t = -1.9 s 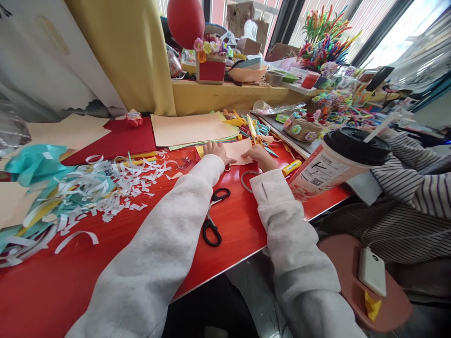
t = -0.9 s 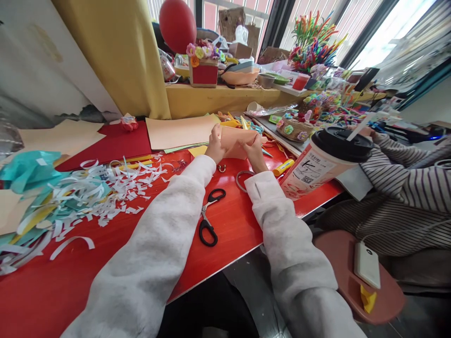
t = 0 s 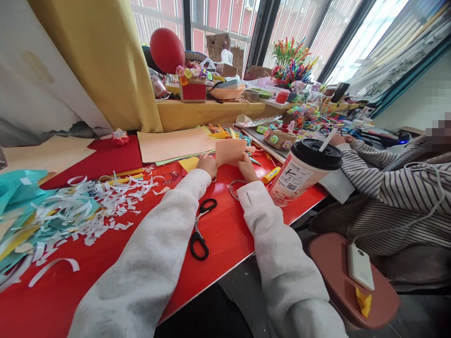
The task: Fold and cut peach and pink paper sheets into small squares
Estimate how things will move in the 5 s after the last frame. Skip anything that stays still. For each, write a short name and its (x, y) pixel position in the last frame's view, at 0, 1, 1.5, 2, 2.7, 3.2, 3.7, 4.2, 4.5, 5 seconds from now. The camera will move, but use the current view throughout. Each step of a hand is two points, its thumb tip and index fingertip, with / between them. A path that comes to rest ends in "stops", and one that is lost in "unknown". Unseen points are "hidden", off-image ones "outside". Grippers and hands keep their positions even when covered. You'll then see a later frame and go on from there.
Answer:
small folded peach paper: (230, 152) (219, 165) (222, 166) stops
large peach paper sheet: (175, 144) (171, 143) (151, 97) (237, 149) hidden outside outside outside outside (70, 311)
left hand: (221, 166)/(219, 161) (163, 160)/(159, 158) (116, 113)/(119, 114) (246, 199)/(243, 190) outside outside outside outside outside (101, 285)/(91, 302)
right hand: (236, 157)/(235, 150) (233, 164)/(235, 153) (233, 162)/(234, 152) (233, 161)/(217, 172) (150, 326)/(147, 307) outside/(155, 326) outside outside outside outside

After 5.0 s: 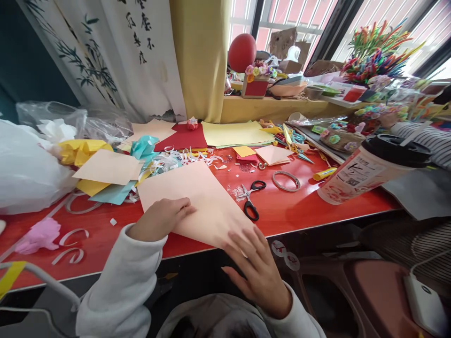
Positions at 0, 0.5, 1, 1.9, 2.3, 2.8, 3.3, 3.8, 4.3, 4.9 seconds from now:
large peach paper sheet: (199, 202) (205, 191) (196, 185) stops
black-handled scissors: (249, 196) (249, 196) (249, 196) (250, 191) (262, 190) stops
left hand: (194, 206)/(186, 215) (202, 193)/(199, 170) (218, 217)/(224, 206) (216, 225)/(223, 206) (217, 224)/(223, 205) (218, 221)/(223, 203) (220, 217)/(223, 201) (218, 218)/(222, 203) (221, 213)/(222, 203) (218, 220)/(222, 203)
right hand: (228, 263)/(223, 244) (229, 242)/(224, 223) (244, 225)/(238, 212) (260, 212)/(249, 200) unknown

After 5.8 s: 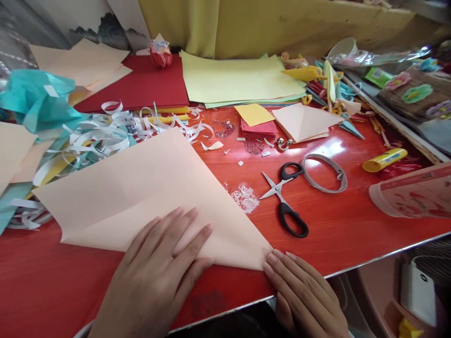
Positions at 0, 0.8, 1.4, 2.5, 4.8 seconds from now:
large peach paper sheet: (154, 192) (151, 194) (143, 201) (142, 210) outside
left hand: (199, 257)/(211, 225) (204, 260)/(211, 228) (245, 279)/(243, 244) outside/(176, 266) outside
right hand: (282, 289)/(265, 271) (301, 319)/(303, 308) (274, 302)/(258, 283) (279, 310)/(254, 286) outside

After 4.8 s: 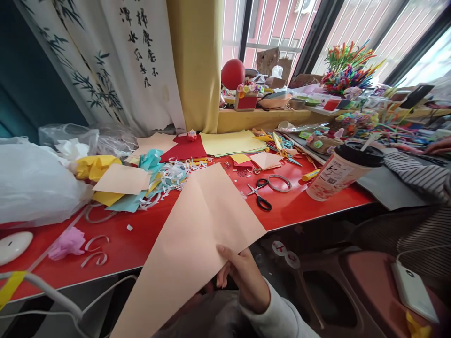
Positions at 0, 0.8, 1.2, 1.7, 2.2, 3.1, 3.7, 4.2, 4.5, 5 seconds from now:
large peach paper sheet: (194, 237) (180, 232) (169, 237) (188, 224) (188, 219) (198, 220) (195, 220) (197, 221) (197, 224) (199, 227)
black-handled scissors: (258, 192) (260, 193) (258, 204) (270, 218) (240, 287) (239, 272) (235, 269) (236, 271) (237, 270) (238, 266)
left hand: (205, 279)/(205, 279) (196, 250)/(194, 246) (189, 250)/(182, 245) (198, 252)/(189, 238) (198, 248)/(193, 241) (208, 253)/(208, 251) (207, 254)/(211, 254) (208, 257)/(211, 256) (210, 257)/(213, 258) (212, 261)/(216, 261)
right hand: (221, 242)/(212, 254) (259, 194)/(257, 185) (262, 211)/(259, 205) (272, 230)/(270, 214) (263, 329)/(224, 288) (244, 296)/(225, 276) (234, 288)/(228, 280) (234, 286)/(222, 272) (234, 283)/(224, 274) (234, 279)/(224, 268)

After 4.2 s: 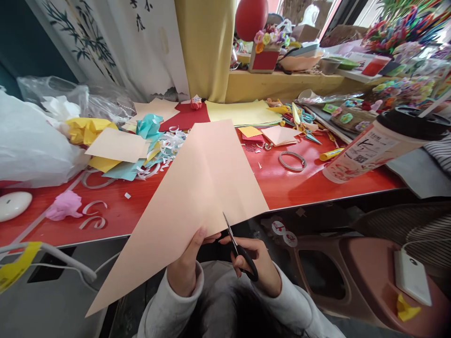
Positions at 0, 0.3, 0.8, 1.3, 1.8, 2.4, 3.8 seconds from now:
large peach paper sheet: (196, 192) (196, 196) (198, 199) (203, 201) (202, 204) stops
black-handled scissors: (235, 245) (236, 244) (237, 241) (242, 240) (244, 240) (244, 238) (244, 232)
left hand: (206, 229)/(209, 229) (209, 230)/(212, 231) (210, 234)/(215, 234) (215, 234)/(213, 260) (218, 237)/(213, 260) (217, 238)/(207, 268) (219, 239)/(211, 269)
right hand: (232, 260)/(220, 245) (232, 257)/(223, 247) (233, 253)/(223, 242) (237, 250)/(234, 221) (241, 251)/(239, 212) (241, 251)/(238, 221) (237, 245)/(238, 225)

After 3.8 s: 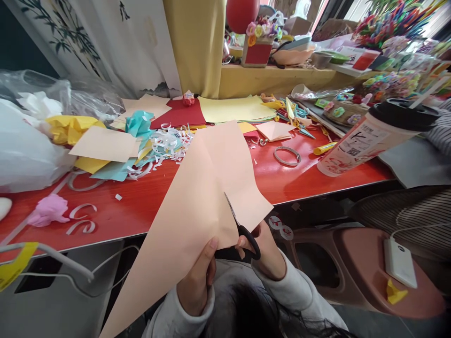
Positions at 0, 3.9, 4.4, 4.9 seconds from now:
large peach paper sheet: (197, 205) (197, 208) (201, 209) (197, 216)
left hand: (215, 238)/(208, 269) (218, 233)/(217, 230) (222, 236)/(226, 238) (220, 235)/(228, 247)
right hand: (233, 243)/(235, 222) (245, 237)/(235, 238) (243, 235)/(228, 219) (234, 228)/(234, 225)

